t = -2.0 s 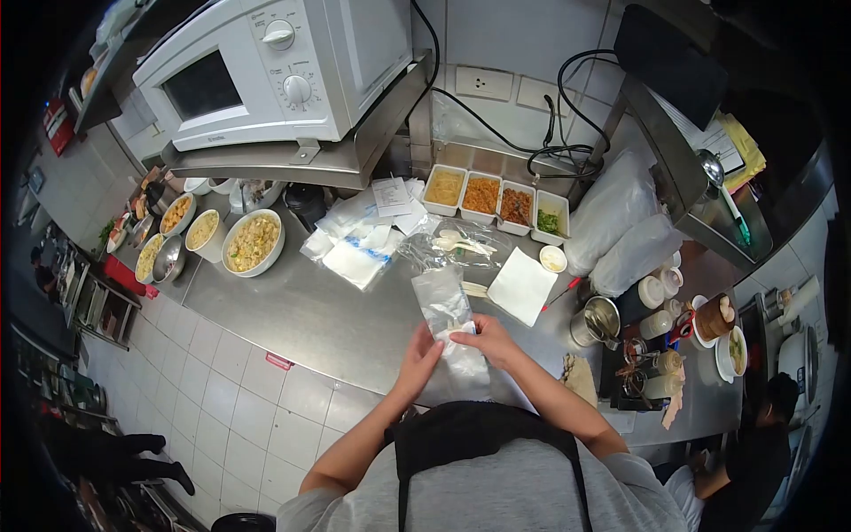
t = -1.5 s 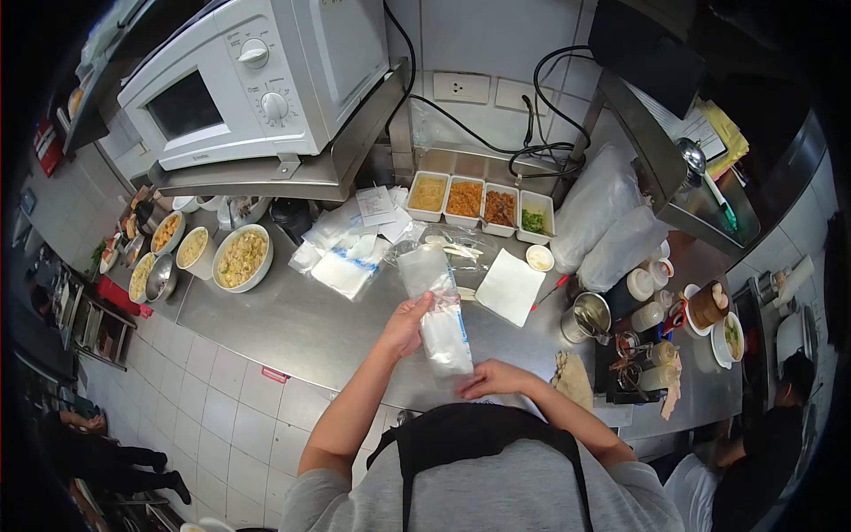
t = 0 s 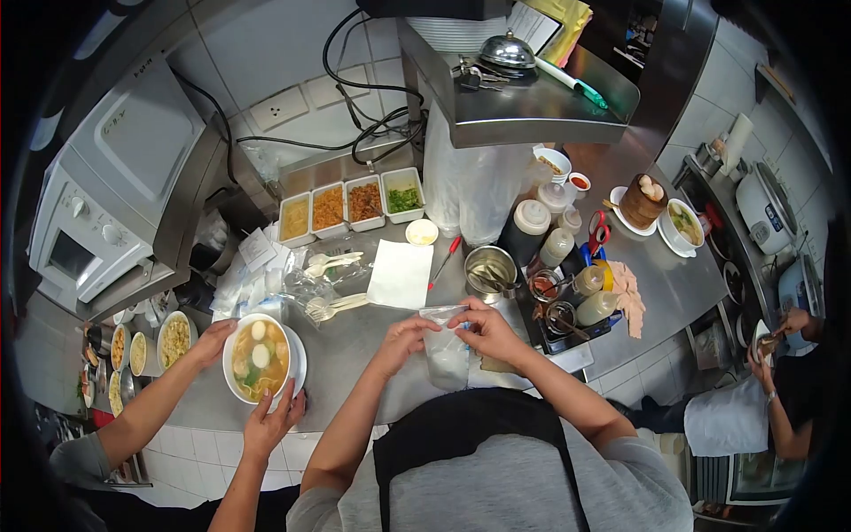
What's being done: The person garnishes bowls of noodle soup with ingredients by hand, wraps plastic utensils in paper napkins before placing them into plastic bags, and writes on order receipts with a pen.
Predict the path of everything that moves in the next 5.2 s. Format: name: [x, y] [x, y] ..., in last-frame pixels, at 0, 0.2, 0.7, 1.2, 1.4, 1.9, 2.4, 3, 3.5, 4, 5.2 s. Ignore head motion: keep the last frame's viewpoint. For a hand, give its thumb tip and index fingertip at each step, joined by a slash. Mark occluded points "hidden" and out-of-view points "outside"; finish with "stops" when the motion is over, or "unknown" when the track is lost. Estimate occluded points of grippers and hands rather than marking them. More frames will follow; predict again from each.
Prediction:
clear plastic bag with napkin-wrapped utensils: [447, 346] [454, 339] [459, 353] [439, 285] [448, 263] [525, 257] [538, 226] [483, 237] [469, 289] [485, 301] [280, 304]
left hand: [425, 334]/[437, 324] [441, 337]/[449, 316] [441, 352]/[456, 344] [427, 309]/[424, 280] [444, 294]/[436, 263] [520, 275]/[508, 245] [532, 259]/[531, 232] [477, 284]/[464, 255] [498, 303]/[483, 251] [475, 293]/[469, 290] [246, 311]/[250, 311]
right hand: [460, 334]/[451, 326] [467, 327]/[458, 317] [483, 343]/[468, 337] [623, 307]/[621, 308] [611, 308]/[609, 312] [610, 338]/[612, 336] [588, 280]/[588, 252] [504, 255]/[505, 244] [519, 297]/[522, 290] [518, 298]/[510, 290] [439, 323]/[442, 331]

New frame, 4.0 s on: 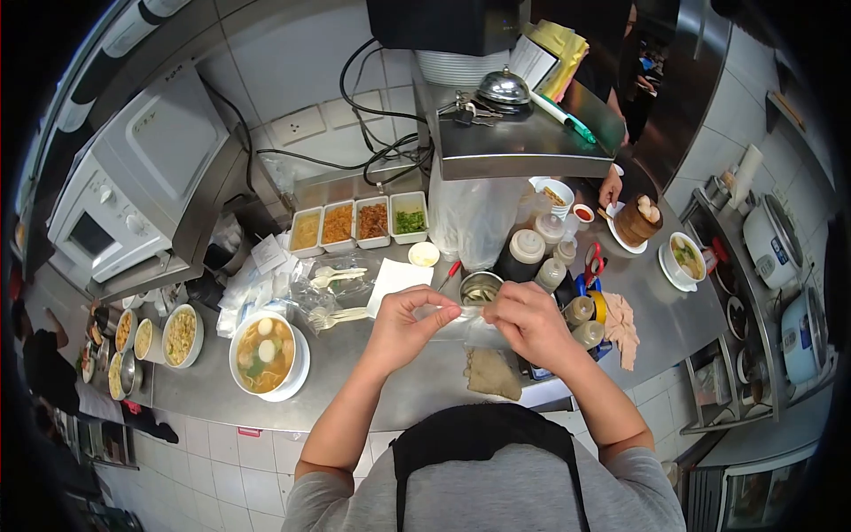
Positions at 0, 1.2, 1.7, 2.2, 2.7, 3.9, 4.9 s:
clear plastic bag with napkin-wrapped utensils: [471, 322] [288, 308] [259, 293] stops
white plastic fork: [339, 315] [339, 315] [339, 315] [340, 323] [396, 332] [396, 312] [395, 285]
white plastic spoon: hidden hidden hidden hidden hidden [390, 310] [390, 281]
left hand: [457, 313]/[452, 310] [251, 311]/[255, 311] [285, 271]/[275, 259] [349, 277]/[356, 273] [360, 253]/[360, 252] [361, 291]/[382, 282] [387, 318]/[391, 313]
right hand: [496, 320]/[488, 312] [428, 340]/[430, 348] [360, 327]/[361, 322] [365, 331]/[362, 323] [408, 338]/[405, 347] [409, 324]/[408, 337] [399, 295]/[399, 296]

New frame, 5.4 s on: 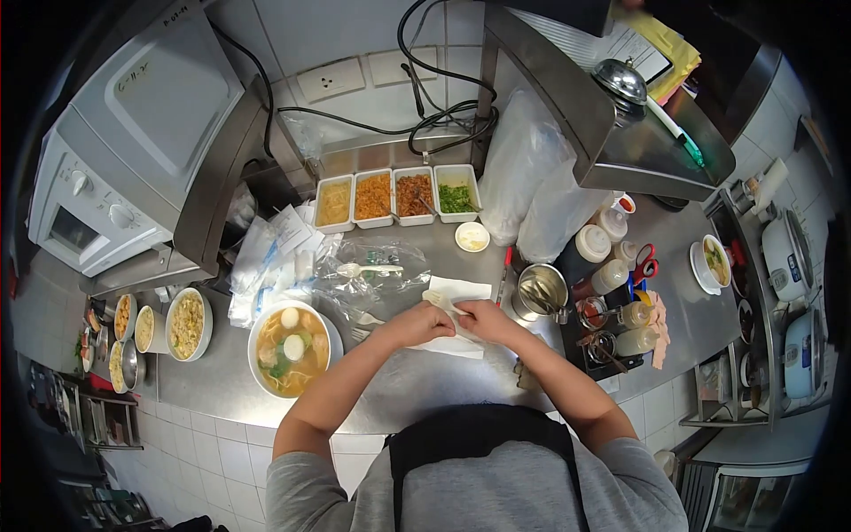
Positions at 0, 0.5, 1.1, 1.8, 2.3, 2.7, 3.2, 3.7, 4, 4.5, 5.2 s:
white plastic fork: [448, 306] [445, 301] [441, 294] [467, 301] [474, 299] [475, 299] hidden hidden hidden hidden hidden
white plastic spoon: [440, 302] [439, 299] [438, 295] [465, 300] [472, 298] [473, 298] hidden hidden hidden hidden hidden
white paper napkin: [449, 332] [450, 323] [445, 318] [455, 326] [456, 325] [455, 325] [459, 323] [454, 319] [457, 322] [452, 353] [444, 353]
left hand: [450, 336]/[451, 334] [451, 298]/[451, 296] [451, 277]/[450, 283] [461, 332]/[459, 325] [467, 328]/[464, 324] [467, 312]/[462, 310] [466, 307]/[475, 297] [447, 317]/[454, 287] [446, 322]/[451, 291] [417, 350]/[440, 329] [439, 355]/[435, 350]
right hand: [459, 322]/[453, 311] [479, 333]/[471, 331] [468, 318]/[462, 299] [482, 329]/[487, 324] [483, 330]/[488, 326] [492, 327]/[489, 321] [482, 299]/[473, 288] [473, 301]/[467, 282] [467, 296]/[458, 282] [470, 352]/[449, 339] [462, 358]/[460, 346]

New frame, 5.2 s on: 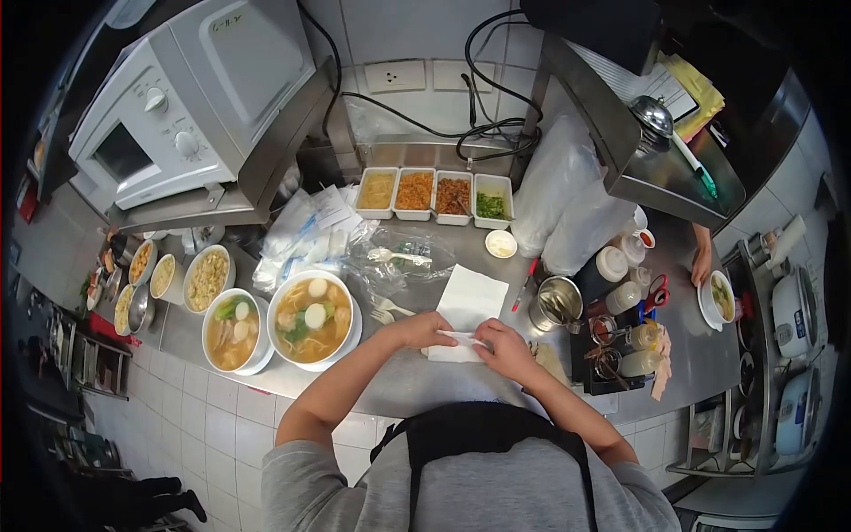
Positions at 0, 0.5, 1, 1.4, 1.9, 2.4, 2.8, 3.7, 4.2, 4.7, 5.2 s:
white paper napkin: [459, 346] [469, 348] [559, 355] [506, 338] [491, 319] stops
left hand: [455, 346]/[451, 342] [473, 337]/[473, 334] [538, 390]/[552, 371] [516, 383]/[515, 364] [268, 368]/[277, 360] [307, 310]/[305, 305] [405, 178]/[413, 175] [374, 194]/[372, 190] [359, 179]/[359, 178] [294, 315]/[291, 314] [272, 364]/[273, 365]
right hand: [477, 351]/[476, 340] [489, 361]/[481, 357] [566, 368]/[560, 362] [516, 351]/[507, 342] [381, 330]/[376, 335] [473, 197]/[471, 196] [491, 218]/[488, 215] [488, 219]/[486, 214] [484, 203]/[485, 202] [326, 285]/[326, 283] [292, 307]/[284, 309]

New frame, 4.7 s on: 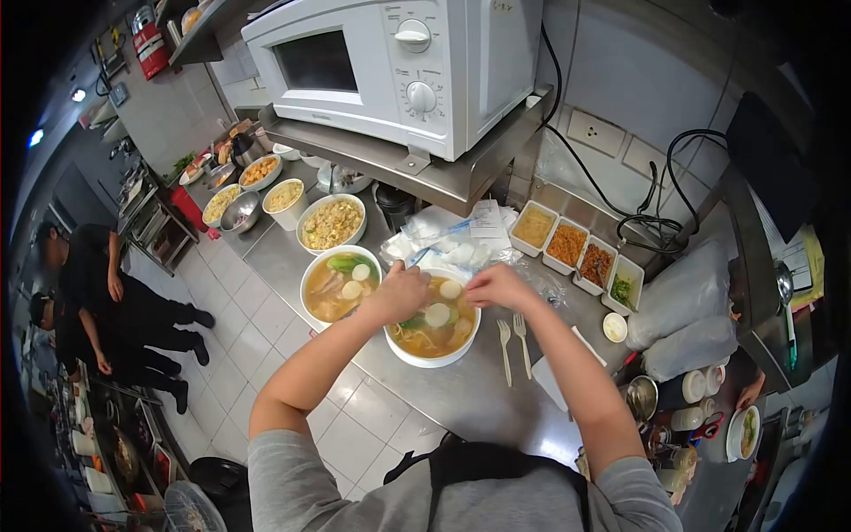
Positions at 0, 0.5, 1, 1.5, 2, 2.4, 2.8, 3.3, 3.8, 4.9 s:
white bowl of noodle soup on a plate: [432, 318] [432, 318] [431, 318] [435, 324] [436, 346] [456, 372] [538, 447] outside outside [727, 508]
left hand: [423, 306]/[419, 303] [375, 338]/[374, 339] [378, 315]/[397, 306] [391, 324]/[413, 318] [386, 344]/[405, 338] [397, 363]/[417, 356] [480, 428]/[501, 418] [659, 519]/[667, 517] [718, 518]/[719, 522] [734, 483]/[730, 489]
right hand: [470, 296]/[470, 293] [428, 298]/[418, 296] [484, 322]/[472, 324] [476, 302]/[459, 312] [484, 328]/[469, 331] [520, 359]/[499, 354] [610, 444]/[581, 432] outside unknown

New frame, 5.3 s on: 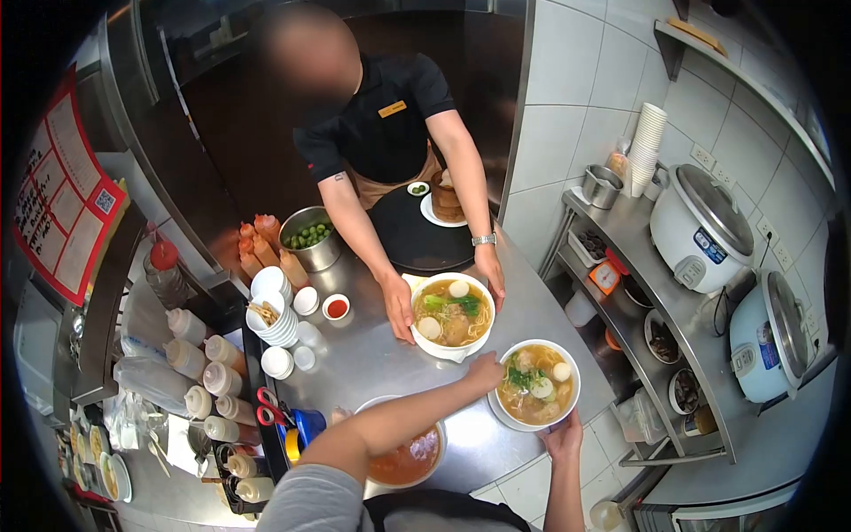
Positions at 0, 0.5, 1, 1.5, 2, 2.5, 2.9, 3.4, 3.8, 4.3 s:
white bowl of noodle soup on a plate: [537, 384] [536, 378] [534, 346] [507, 306] stops
paper order receipt: hidden hidden hidden hidden hidden hidden [61, 407] [152, 486] stops
left hand: [499, 361]/[495, 349] [445, 446]/[452, 415] [328, 508]/[347, 482] outside/[307, 515] outside unknown
right hand: [573, 407]/[559, 398] [539, 421]/[552, 412] [549, 385]/[555, 372] [528, 362]/[526, 351] [505, 346]/[506, 341] [292, 482]/[296, 448] [181, 489]/[179, 470] [176, 503]/[179, 503] [168, 440]/[173, 440] [180, 424]/[184, 422]

